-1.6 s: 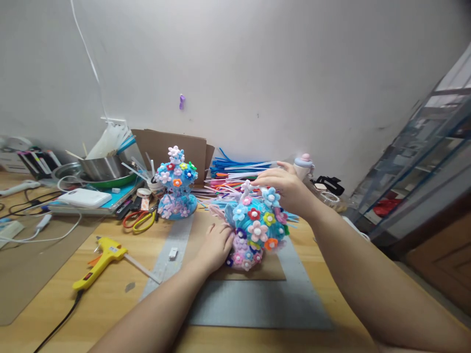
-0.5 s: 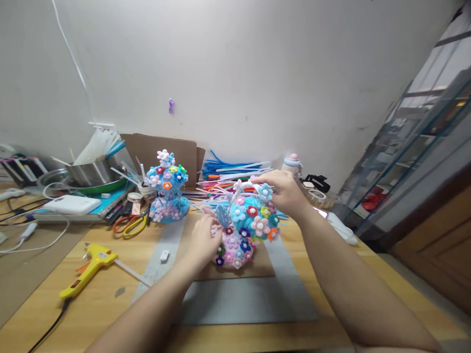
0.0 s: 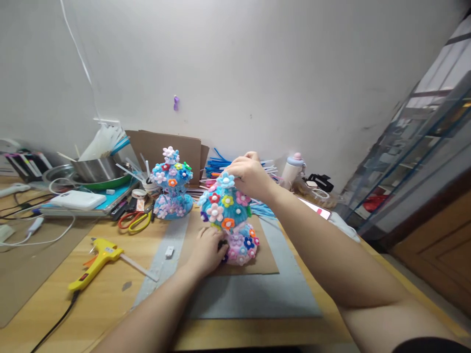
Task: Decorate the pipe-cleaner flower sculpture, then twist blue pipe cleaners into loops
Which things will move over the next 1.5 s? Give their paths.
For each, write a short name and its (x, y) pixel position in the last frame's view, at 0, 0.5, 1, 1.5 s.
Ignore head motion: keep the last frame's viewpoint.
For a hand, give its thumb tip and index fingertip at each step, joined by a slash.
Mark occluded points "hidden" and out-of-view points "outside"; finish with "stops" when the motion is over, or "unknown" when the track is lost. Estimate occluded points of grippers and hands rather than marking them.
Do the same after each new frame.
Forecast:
pipe-cleaner flower sculpture with pink base: (231, 220) (224, 227) (232, 222) (233, 226)
right hand: (229, 176)/(224, 183) (215, 186)/(212, 193) (233, 181)/(227, 180) (268, 195)/(259, 182)

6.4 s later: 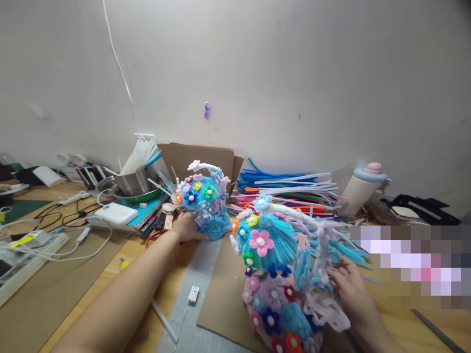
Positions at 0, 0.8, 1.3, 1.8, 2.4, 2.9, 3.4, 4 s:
pipe-cleaner flower sculpture with blue base: (205, 202) (206, 202) (206, 202) (206, 202) (204, 189) (203, 185) (207, 189) (215, 199)
left hand: (206, 238)/(203, 211) (202, 259)/(190, 253) unknown

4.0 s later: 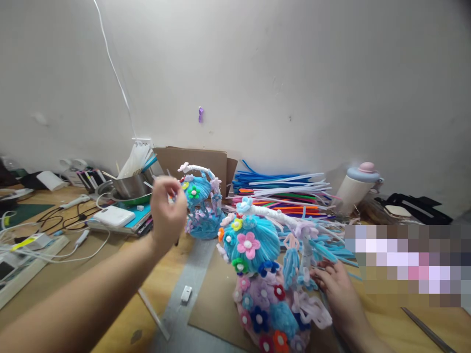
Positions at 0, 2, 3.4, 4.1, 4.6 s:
pipe-cleaner flower sculpture with pink base: (266, 277) (272, 280) (243, 345) stops
pipe-cleaner flower sculpture with blue base: (202, 202) (192, 219) (147, 274) (157, 268) (153, 273)
left hand: (181, 192)/(181, 189) (218, 246)/(215, 242) (162, 313)/(158, 277) (172, 290)/(168, 289) (166, 295)/(163, 291)
right hand: (313, 266)/(320, 260) (327, 304)/(325, 293) (171, 270)/(176, 268) (181, 291)/(180, 292) (176, 291)/(176, 276)

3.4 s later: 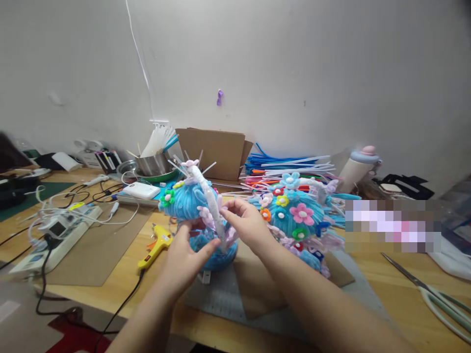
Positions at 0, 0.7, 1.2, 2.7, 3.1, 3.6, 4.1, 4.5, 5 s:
pipe-cleaner flower sculpture with blue base: (200, 216) (209, 210) (207, 213) (204, 220) (204, 223) (202, 224) (201, 223) (202, 224) (205, 224)
left hand: (216, 239)/(205, 221) (222, 225)/(216, 226) (217, 227)/(213, 227) (184, 217)/(180, 208) (195, 192)/(201, 184) (200, 193)/(211, 182) (201, 196)/(201, 186) (195, 196)/(195, 194) (199, 197)/(201, 190)
right hand: (221, 210)/(222, 212) (233, 221)/(232, 222) (229, 221)/(227, 213) (231, 214)/(228, 211) (206, 202)/(210, 203) (209, 202)/(206, 209) (213, 204)/(207, 211) (211, 207)/(206, 212) (218, 197)/(214, 210)

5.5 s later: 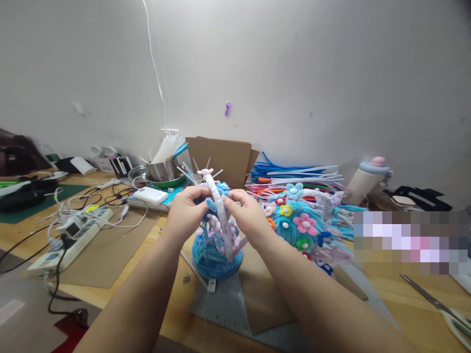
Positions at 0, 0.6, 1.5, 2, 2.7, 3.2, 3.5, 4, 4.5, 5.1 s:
left hand: (214, 201)/(217, 195) (226, 202)/(227, 190) (227, 203)/(218, 189) (225, 205)/(218, 189) (209, 231)/(207, 223) (220, 223)/(217, 227) (222, 222)/(217, 215) (224, 223)/(221, 220) (225, 221)/(222, 229) (225, 221)/(221, 220)
right hand: (222, 198)/(220, 201) (229, 195)/(225, 196) (229, 197)/(233, 186) (227, 198)/(228, 189) (215, 204)/(215, 191) (219, 203)/(220, 188) (220, 199)/(221, 187) (217, 203)/(219, 214) (216, 204)/(214, 211) (218, 203)/(218, 211)

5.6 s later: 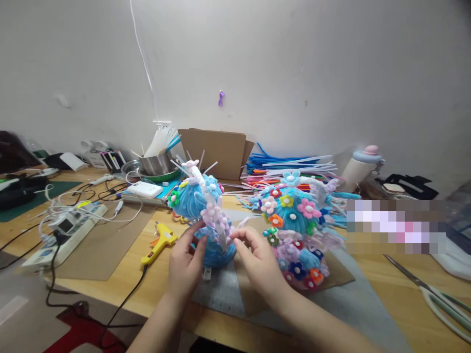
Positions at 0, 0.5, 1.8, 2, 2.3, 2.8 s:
left hand: (205, 238)/(202, 224) (218, 244)/(218, 240) (225, 228)/(219, 231) (226, 228)/(220, 231) (215, 238)/(204, 221) (220, 242)/(218, 240)
right hand: (237, 238)/(232, 237) (230, 243)/(224, 230) (251, 243)/(253, 235) (245, 245)/(245, 234) (244, 237)/(242, 226) (232, 243)/(225, 233)

